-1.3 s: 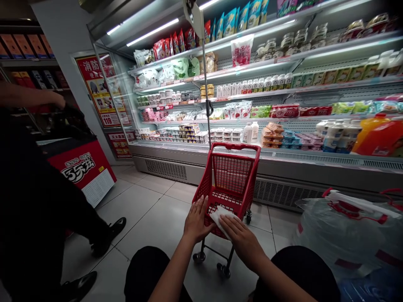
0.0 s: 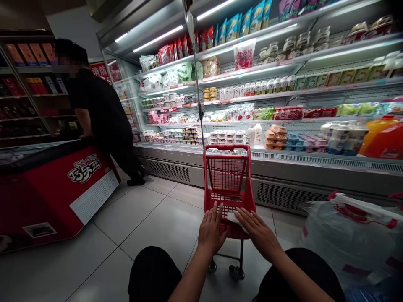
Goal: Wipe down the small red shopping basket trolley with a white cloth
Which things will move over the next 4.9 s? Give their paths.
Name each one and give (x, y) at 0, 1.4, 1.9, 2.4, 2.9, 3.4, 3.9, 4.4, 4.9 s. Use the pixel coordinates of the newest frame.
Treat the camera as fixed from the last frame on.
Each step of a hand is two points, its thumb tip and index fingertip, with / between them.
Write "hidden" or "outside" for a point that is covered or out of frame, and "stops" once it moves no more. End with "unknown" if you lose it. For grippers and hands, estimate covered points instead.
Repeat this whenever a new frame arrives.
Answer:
small red shopping trolley: (228, 190) (213, 187) (214, 186) (216, 186) (216, 188) (218, 192) (221, 196) stops
white cloth: (234, 217) (231, 207) (245, 198) (235, 208) (237, 210) (258, 206) (245, 203) (231, 198) (259, 198)
left hand: (225, 230)/(223, 205) (225, 226)/(224, 202) (219, 221)/(216, 200) (224, 221)/(220, 197) (232, 217)/(229, 198) (233, 214)/(231, 195) (225, 212)/(228, 194) (226, 212)/(226, 192) (217, 206)/(218, 190)
right hand: (253, 227)/(236, 214) (237, 223)/(226, 208) (257, 216)/(245, 201) (248, 226)/(234, 213) (246, 229)/(234, 213) (266, 224)/(255, 205) (257, 218)/(246, 202) (240, 214)/(229, 197) (266, 214)/(258, 198)

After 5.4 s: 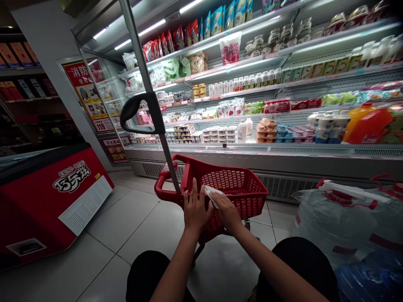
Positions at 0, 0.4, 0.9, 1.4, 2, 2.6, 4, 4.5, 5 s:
white cloth: (212, 195) (205, 194) (199, 190) (237, 195) (233, 194) (228, 195) (241, 209) (218, 206) (218, 212)
left hand: (208, 200)/(204, 185) (205, 201)/(203, 184) (206, 203)/(205, 185) (210, 204)/(207, 187) (215, 206)/(213, 190) (215, 205)/(215, 192) (223, 205)/(214, 190) (211, 195)/(202, 184) (215, 197)/(205, 188)
right hand: (219, 205)/(208, 192) (216, 206)/(204, 194) (210, 205)/(200, 193) (245, 206)/(234, 192) (243, 205)/(232, 192) (239, 206)/(227, 193) (249, 218)/(237, 201) (233, 220)/(217, 206) (231, 232)/(212, 215)

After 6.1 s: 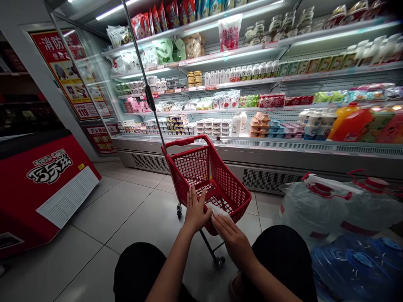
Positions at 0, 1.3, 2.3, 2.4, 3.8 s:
small red shopping trolley: (207, 182) (203, 182) (216, 186) stops
white cloth: (217, 211) (224, 202) (210, 219) (210, 219) (210, 205)
left hand: (207, 208)/(206, 188) (204, 211)/(199, 194) (214, 226)/(205, 198) (212, 226)/(205, 198) (209, 212)/(201, 191)
right hand: (228, 230)/(214, 218) (233, 213)/(222, 207) (220, 228)/(208, 221) (218, 233)/(206, 227) (219, 219)/(204, 210)

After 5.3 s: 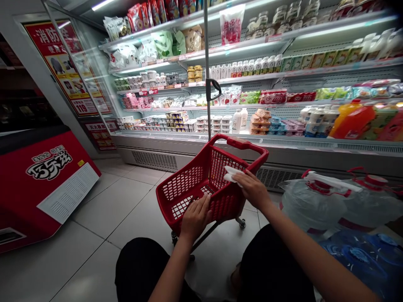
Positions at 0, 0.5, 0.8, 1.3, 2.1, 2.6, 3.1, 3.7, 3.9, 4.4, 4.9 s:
white cloth: (232, 174) (226, 178) (238, 168) (235, 170) (231, 170) (231, 169) (223, 175) (221, 176) (219, 179) (226, 175) (222, 177)
left hand: (207, 211)/(210, 196) (218, 206)/(221, 192) (217, 205)/(221, 191) (220, 205)/(222, 191) (219, 207)/(221, 190) (198, 209)/(203, 194) (200, 207)/(200, 191) (204, 207)/(206, 197) (204, 207)/(206, 196) (207, 207)/(207, 192) (208, 206)/(206, 191)
right hand: (240, 186)/(228, 178) (241, 192)/(227, 182) (248, 185)/(237, 174) (244, 186)/(231, 175) (239, 185)/(227, 176) (239, 183)/(227, 174) (233, 189)/(221, 180) (229, 188)/(218, 181) (226, 193)/(214, 186) (234, 191)/(222, 182) (234, 190)/(222, 182)

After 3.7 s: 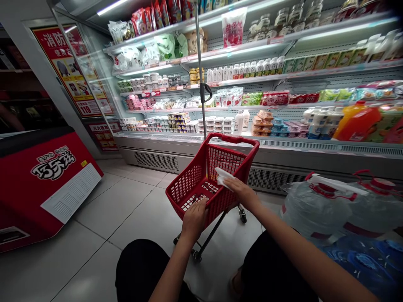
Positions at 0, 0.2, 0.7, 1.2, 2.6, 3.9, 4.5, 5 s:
small red shopping trolley: (209, 182) (209, 182) (211, 182) (212, 182) (211, 179) (210, 175) (207, 174) (206, 177)
white cloth: (223, 177) (221, 180) (228, 177) (225, 179) (207, 198) (211, 198) (216, 198) (228, 196)
left hand: (205, 209)/(208, 199) (206, 208)/(208, 198) (209, 209)/(209, 194) (210, 208)/(208, 192) (206, 212)/(210, 196) (204, 217)/(209, 196) (209, 222)/(216, 200) (211, 227)/(217, 205)
right hand: (231, 190)/(220, 182) (228, 195)/(216, 187) (236, 192)/(224, 183) (236, 192)/(224, 183) (221, 214)/(207, 207) (223, 214)/(209, 204) (225, 217)/(212, 205) (239, 212)/(226, 200)

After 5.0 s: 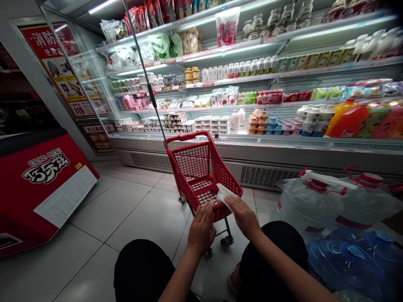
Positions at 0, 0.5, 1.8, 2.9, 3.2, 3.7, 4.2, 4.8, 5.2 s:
small red shopping trolley: (202, 176) (201, 178) (204, 176) (203, 180) (206, 181) (211, 183) stops
white cloth: (225, 195) (229, 193) (240, 185) (229, 187) (244, 186) (218, 181) (225, 183) (232, 180) (184, 174)
left hand: (208, 226)/(214, 204) (203, 225)/(211, 205) (216, 211)/(217, 195) (222, 208)/(221, 186) (202, 199)/(208, 181) (208, 200)/(211, 180) (210, 204)/(211, 183) (192, 196)/(194, 181) (194, 193)/(196, 174)
right hand: (236, 210)/(222, 198) (245, 202)/(232, 193) (248, 204)/(237, 189) (236, 205)/(225, 190) (252, 205)/(243, 189) (224, 198)/(213, 183) (234, 200)/(223, 185) (238, 197)/(228, 181) (194, 193)/(184, 180)

